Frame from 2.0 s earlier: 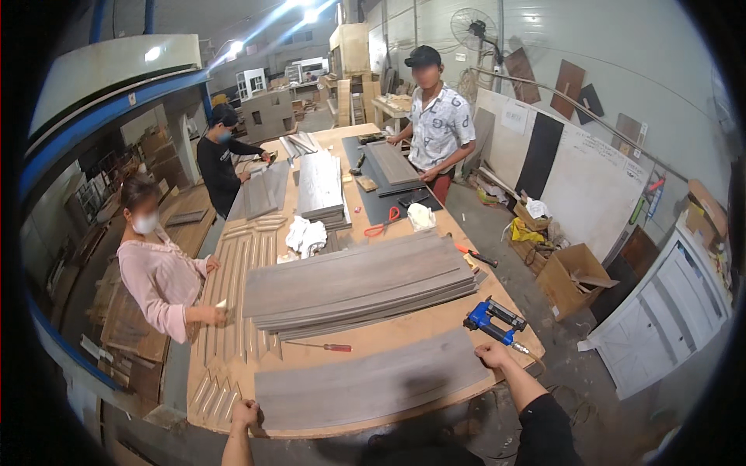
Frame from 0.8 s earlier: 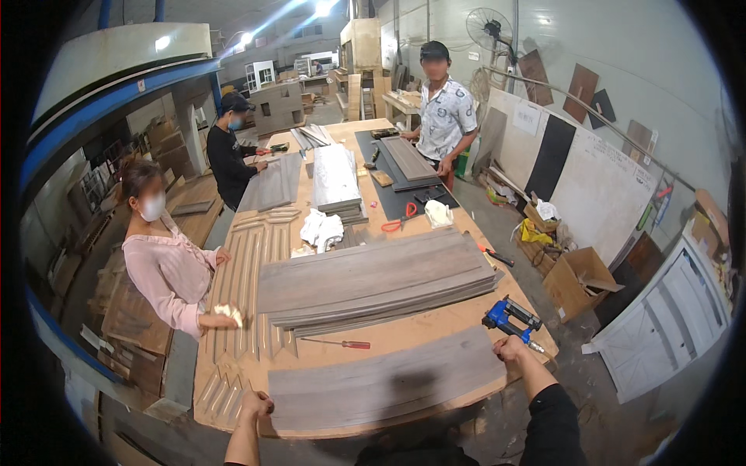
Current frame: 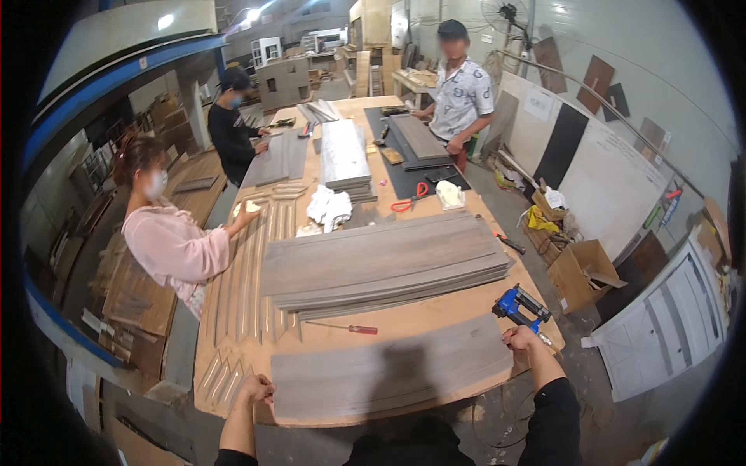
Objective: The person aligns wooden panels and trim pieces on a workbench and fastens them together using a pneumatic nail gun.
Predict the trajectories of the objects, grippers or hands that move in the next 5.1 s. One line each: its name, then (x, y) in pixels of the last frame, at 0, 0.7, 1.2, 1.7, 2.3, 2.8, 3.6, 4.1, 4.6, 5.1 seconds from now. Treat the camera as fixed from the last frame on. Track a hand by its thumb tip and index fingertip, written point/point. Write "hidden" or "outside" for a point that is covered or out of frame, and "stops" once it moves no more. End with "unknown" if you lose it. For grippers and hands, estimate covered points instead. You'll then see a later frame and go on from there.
grey wood-grain panel: (394, 376) (393, 376) (396, 377) (390, 378) (398, 376) (396, 376) (381, 376) stops
left hand: (274, 388)/(271, 388) (271, 390)/(266, 389) (269, 394)/(264, 394) (266, 365)/(265, 368) (262, 364)/(266, 355) (264, 366)/(267, 358) (279, 395)/(274, 391) (278, 413)/(279, 416) (283, 416)/(274, 404) (285, 416)/(280, 400)
right hand: (503, 339)/(504, 338) (498, 344)/(498, 343) (497, 345)/(497, 344) (489, 329)/(492, 330) (493, 331)/(494, 320) (493, 324)/(491, 312) (514, 341)/(514, 340) (522, 352)/(526, 357) (521, 359)/(521, 348) (518, 363)/(513, 348)

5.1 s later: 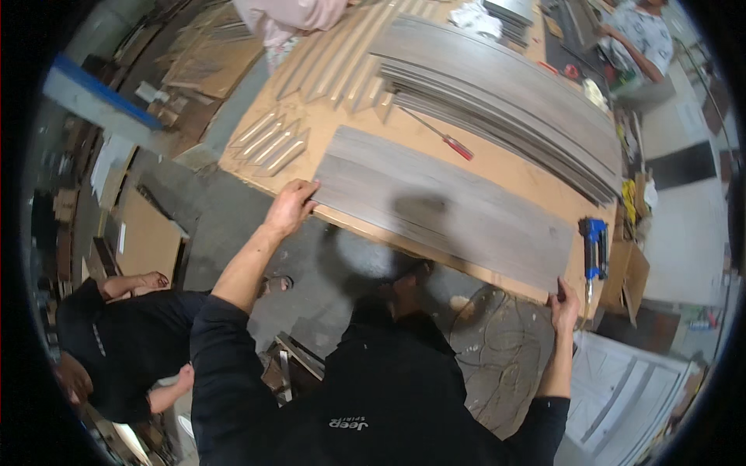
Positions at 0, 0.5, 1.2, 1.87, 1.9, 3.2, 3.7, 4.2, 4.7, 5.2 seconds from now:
grey wood-grain panel: (443, 210) (456, 213) (438, 210) (408, 218) (411, 204) (462, 239) (444, 215) (446, 211) (456, 216) (456, 215)
left hand: (313, 203)/(319, 182) (306, 202)/(312, 178) (405, 259)/(406, 260) (393, 266)/(391, 257) (391, 261)/(388, 253) (334, 236)/(334, 201) (310, 212)/(310, 193) (312, 209)/(310, 189) (303, 203)/(305, 183) (298, 205)/(301, 186)
right hand: (552, 295)/(560, 278) (548, 295)/(556, 277) (471, 192)/(477, 177) (458, 227)/(467, 216) (467, 223)/(472, 212) (536, 312)/(551, 292) (543, 296)/(553, 279) stops

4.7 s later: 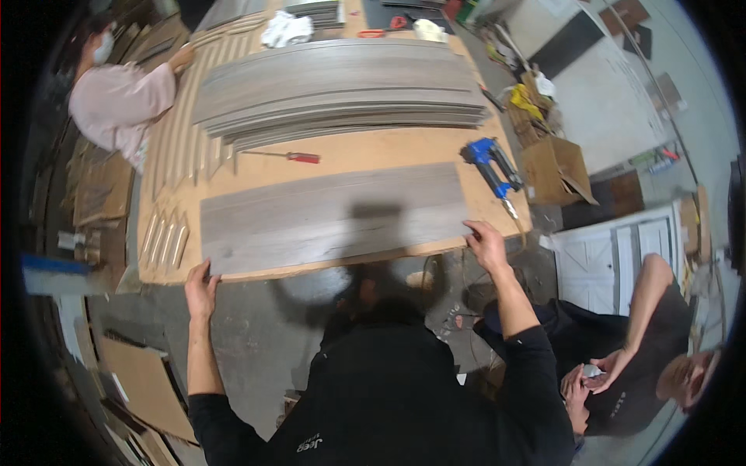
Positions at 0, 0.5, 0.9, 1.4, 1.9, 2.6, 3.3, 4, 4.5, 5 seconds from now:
left hand: (215, 276)/(207, 259) (213, 279)/(206, 263) (209, 267)/(203, 262) (203, 238)/(202, 239) (205, 243)/(204, 246) (204, 239)/(202, 241) (202, 227)/(202, 225) (198, 226)/(200, 222) (191, 230)/(193, 226) (191, 229)/(194, 226)
right hand: (469, 236)/(468, 222) (467, 238)/(467, 223) (460, 222)/(465, 206) (455, 202)/(453, 201) (459, 202)/(459, 203) (461, 200)/(463, 198) (454, 184)/(457, 181) stops

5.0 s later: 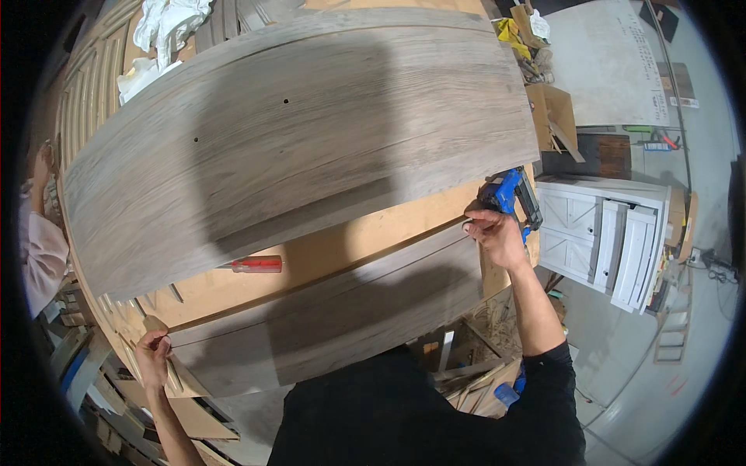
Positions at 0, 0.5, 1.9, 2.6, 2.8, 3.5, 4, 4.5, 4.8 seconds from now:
grey wood-grain panel: (333, 320) (316, 324) (374, 292) (358, 307) (348, 306) (370, 307) (328, 308) (306, 305) (303, 297)
left hand: (166, 339)/(166, 334) (170, 337)/(170, 332) (341, 248)/(332, 235) (408, 320)/(416, 300) (405, 314)/(415, 297) (419, 307)/(431, 289) (362, 322)/(355, 304) (216, 374)/(202, 363) (223, 371)/(207, 362)
right hand: (466, 226)/(470, 216) (480, 216)/(478, 204) (470, 278)/(472, 260) (465, 289)/(470, 274) (466, 288)/(471, 276) (467, 289)/(472, 273) (466, 273)/(468, 258) (478, 253)/(476, 239) (480, 245)/(481, 231)

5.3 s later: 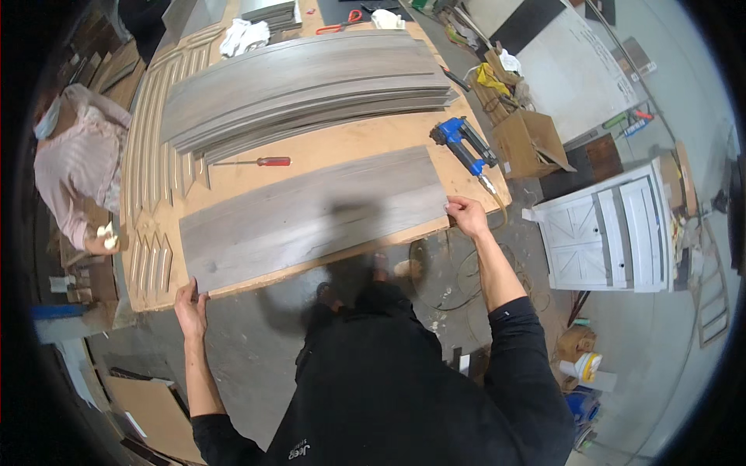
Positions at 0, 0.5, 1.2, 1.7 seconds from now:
grey wood-grain panel: (317, 219) (324, 215) (345, 206) (340, 208)
left hand: (206, 297)/(194, 280) (371, 249)/(378, 222) (407, 235)/(413, 214) (405, 233)/(410, 213)

